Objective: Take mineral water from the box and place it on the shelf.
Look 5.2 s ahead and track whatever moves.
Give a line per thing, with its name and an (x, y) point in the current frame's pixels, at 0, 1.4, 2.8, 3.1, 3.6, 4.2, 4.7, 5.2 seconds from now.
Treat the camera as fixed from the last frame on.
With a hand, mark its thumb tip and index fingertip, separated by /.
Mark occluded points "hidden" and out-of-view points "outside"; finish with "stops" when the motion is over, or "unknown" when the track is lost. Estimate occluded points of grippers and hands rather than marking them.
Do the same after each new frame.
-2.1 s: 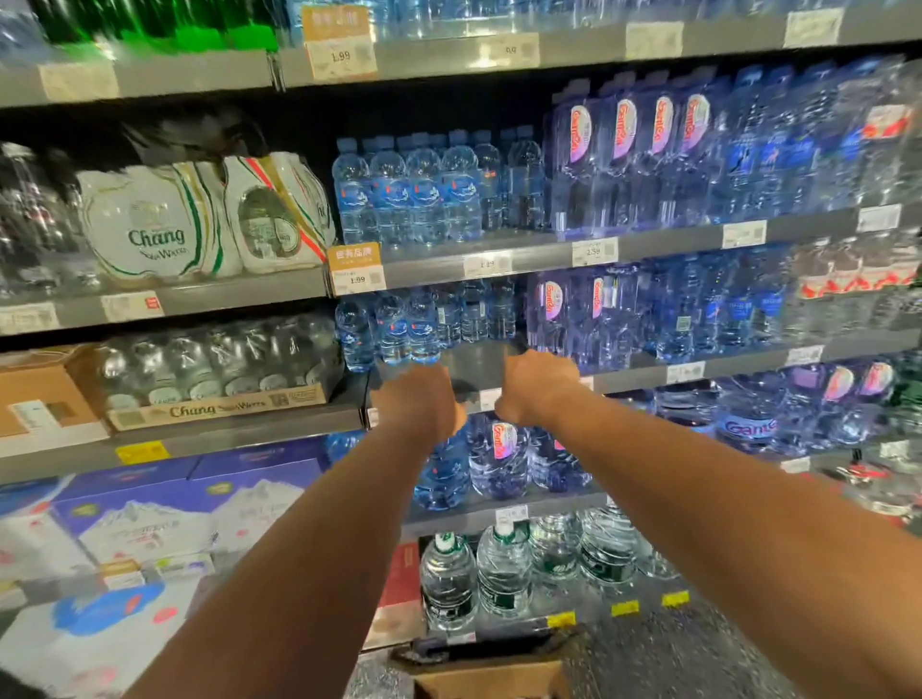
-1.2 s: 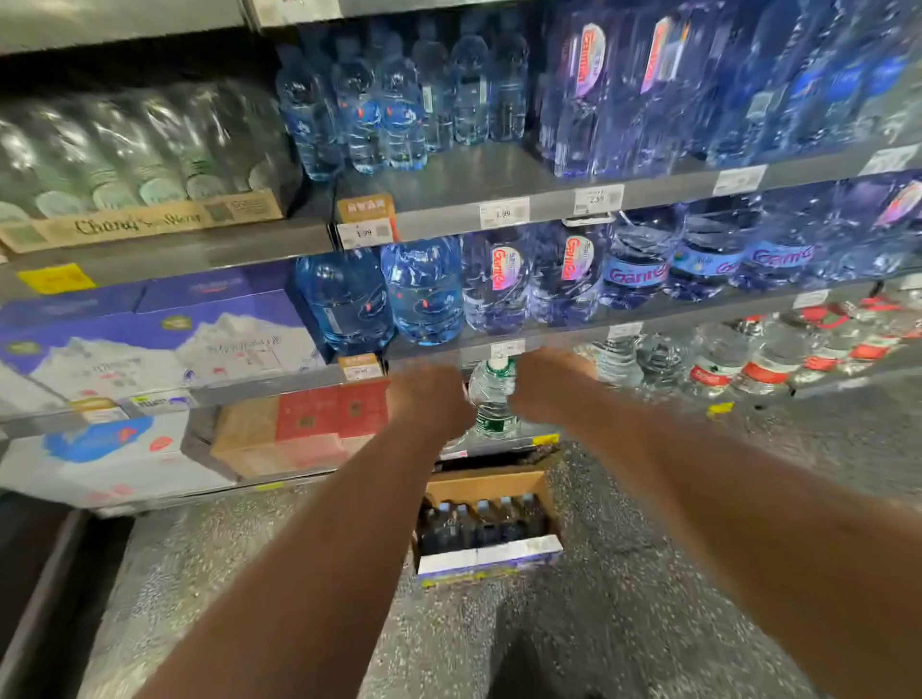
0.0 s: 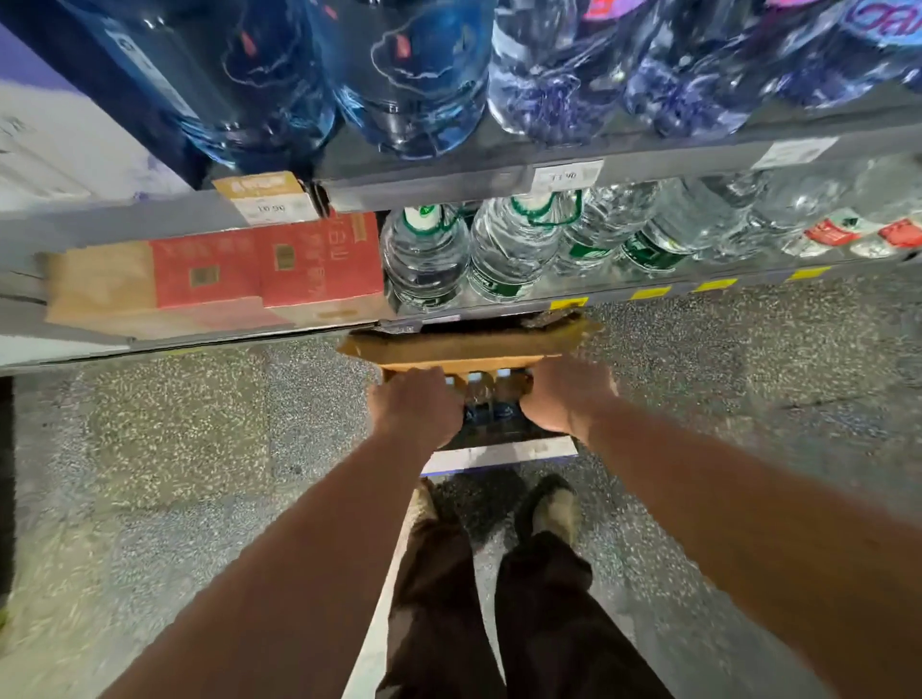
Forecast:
small water bottle with blue label: hidden (430, 421) (452, 417) (432, 414) (369, 407) hidden hidden hidden
small water bottle with blue label: hidden (509, 409) (513, 396) (502, 399) (454, 399) (206, 432) hidden hidden
left hand: (448, 395)/(437, 388) (447, 422)/(415, 413) (469, 418)/(454, 407) (440, 405)/(428, 401) (352, 393)/(380, 397) unknown
right hand: (531, 392)/(542, 384) (497, 420)/(516, 406) (495, 409)/(506, 398) (476, 421)/(490, 398) (409, 428)/(427, 378) unknown

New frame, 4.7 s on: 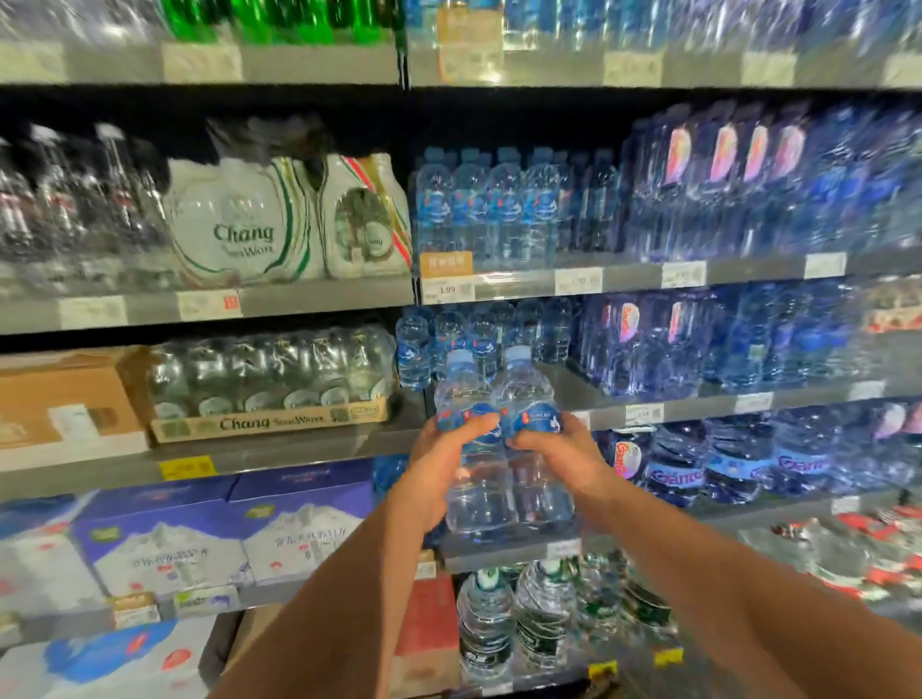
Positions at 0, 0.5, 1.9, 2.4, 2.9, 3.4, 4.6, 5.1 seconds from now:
small water bottle with blue label: (471, 441) (499, 347) (571, 205) (572, 211) stops
small water bottle with blue label: (530, 435) (569, 343) (616, 197) (614, 209) stops
left hand: (494, 418)/(472, 411) (527, 338)/(510, 329) (599, 185)/(555, 185) (588, 228)/(557, 207) (582, 240)/(555, 225) (569, 228)/(558, 214) (581, 236)/(580, 208) (575, 231)/(570, 221)
right hand: (507, 439)/(526, 415) (542, 353)/(570, 326) (593, 206)/(622, 192) (596, 231)/(620, 209) (601, 233)/(624, 221) (605, 235)/(613, 230) (608, 226)/(613, 223) (597, 236)/(604, 244)

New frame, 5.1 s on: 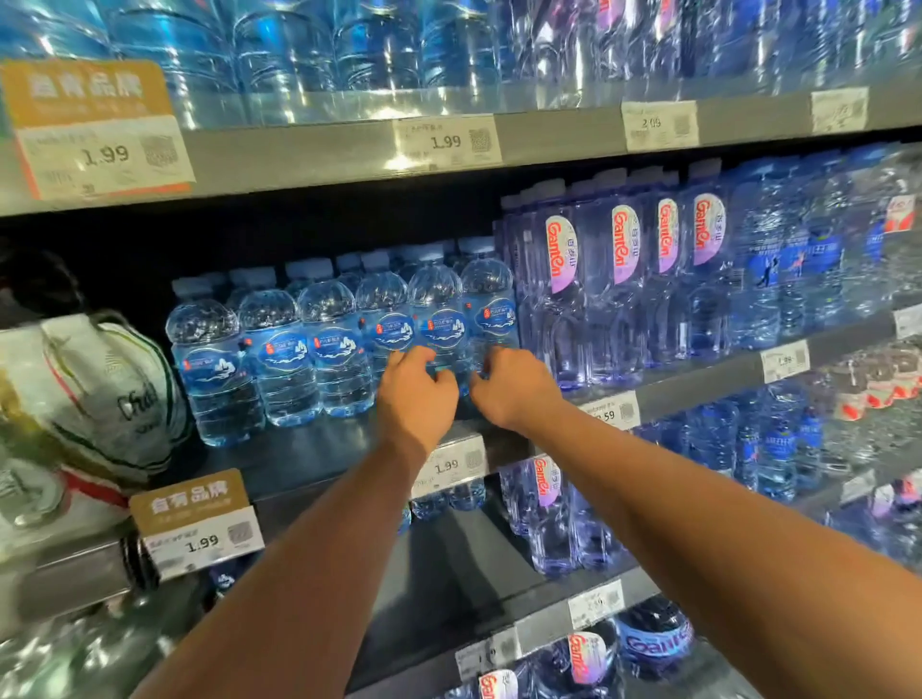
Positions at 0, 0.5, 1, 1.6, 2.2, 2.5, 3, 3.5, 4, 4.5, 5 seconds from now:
left hand: (437, 370)/(431, 350) (396, 453)/(390, 436) outside/(301, 667) outside outside outside outside outside outside outside outside
right hand: (472, 373)/(485, 380) (463, 423)/(484, 435) (402, 634)/(422, 618) outside outside outside outside outside outside outside outside

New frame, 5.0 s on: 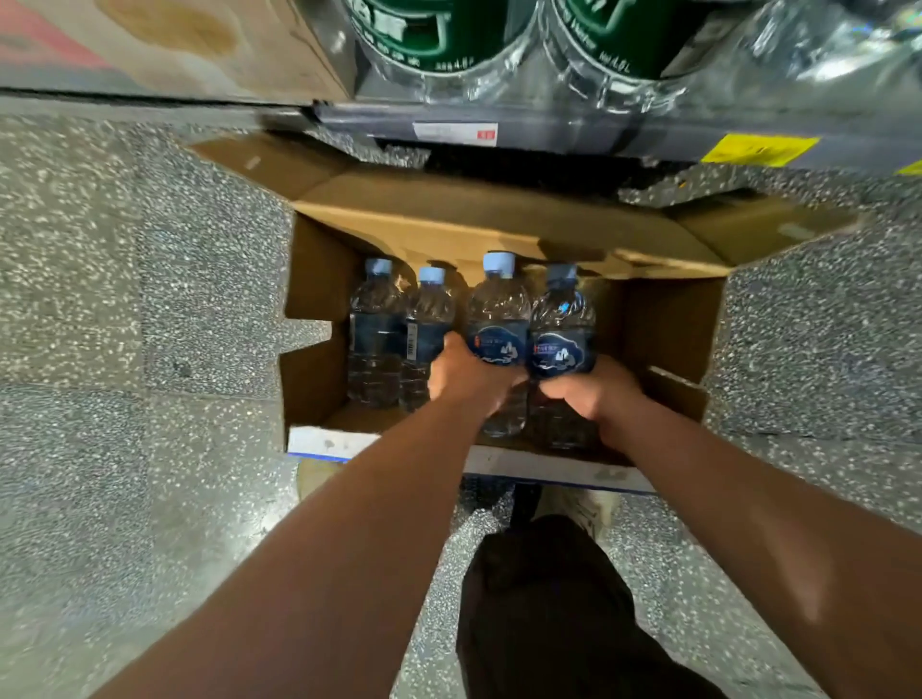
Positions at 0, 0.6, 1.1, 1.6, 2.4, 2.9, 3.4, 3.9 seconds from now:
small water bottle with blue label: (498, 343) (438, 417) hidden hidden hidden hidden hidden hidden
small water bottle with blue label: (562, 352) (588, 397) hidden hidden hidden hidden hidden hidden
left hand: (527, 368)/(472, 347) (526, 455)/(402, 392) unknown
right hand: (528, 395)/(543, 377) (514, 497)/(545, 433) unknown

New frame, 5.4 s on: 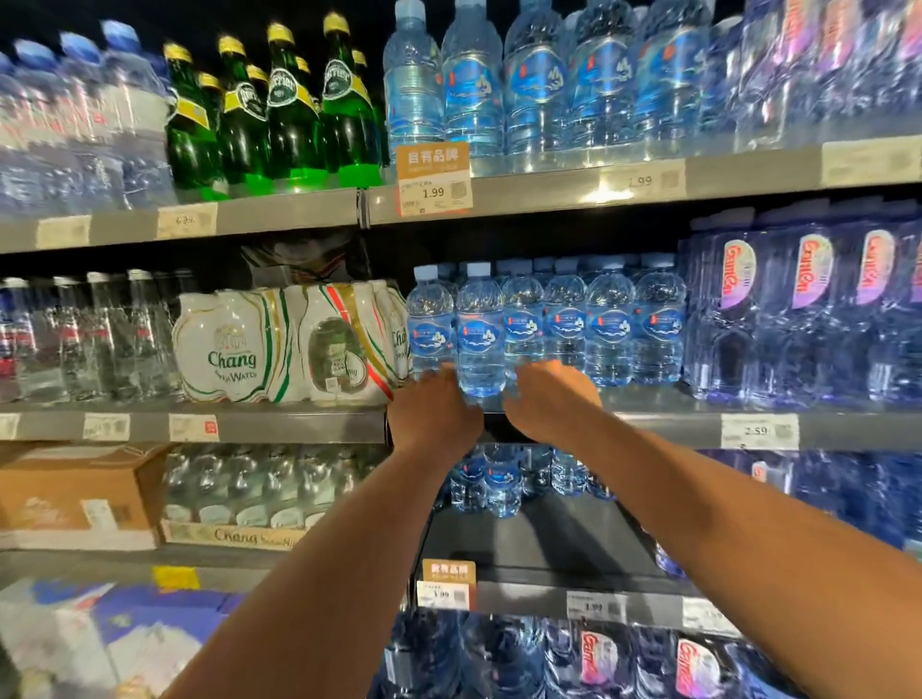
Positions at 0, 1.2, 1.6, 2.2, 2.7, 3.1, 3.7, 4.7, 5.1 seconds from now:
left hand: (468, 397)/(447, 367) outside outside outside outside outside outside outside outside
right hand: (515, 390)/(529, 402) outside outside outside outside outside outside outside outside

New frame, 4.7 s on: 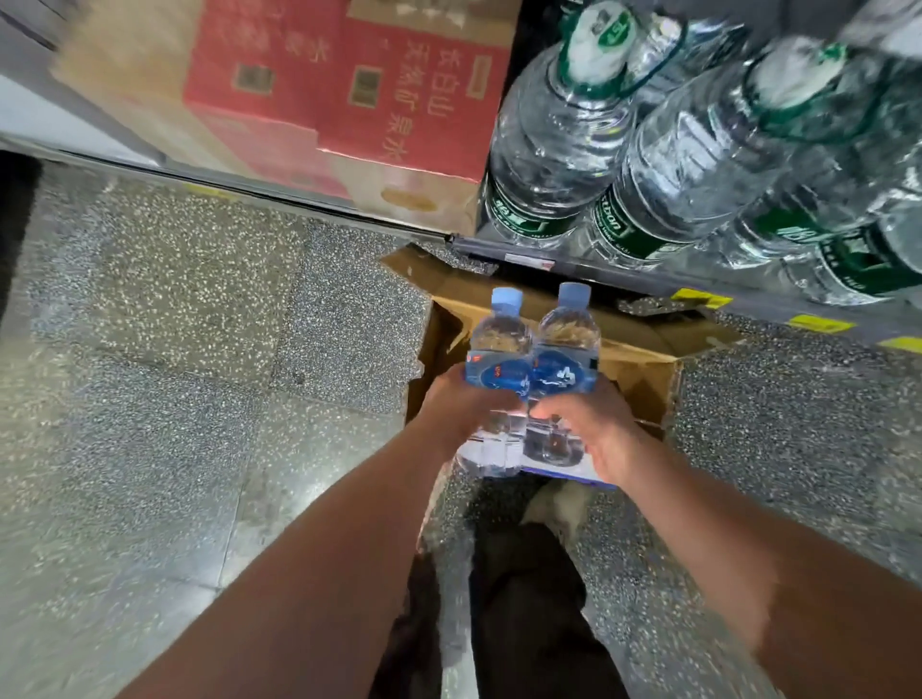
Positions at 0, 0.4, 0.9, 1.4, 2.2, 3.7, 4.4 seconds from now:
small water bottle with blue label: (497, 380) (450, 369) hidden hidden hidden hidden hidden
left hand: (514, 409)/(504, 380) (504, 421)/(462, 357) unknown
right hand: (528, 413)/(547, 390) (490, 467)/(510, 388) unknown

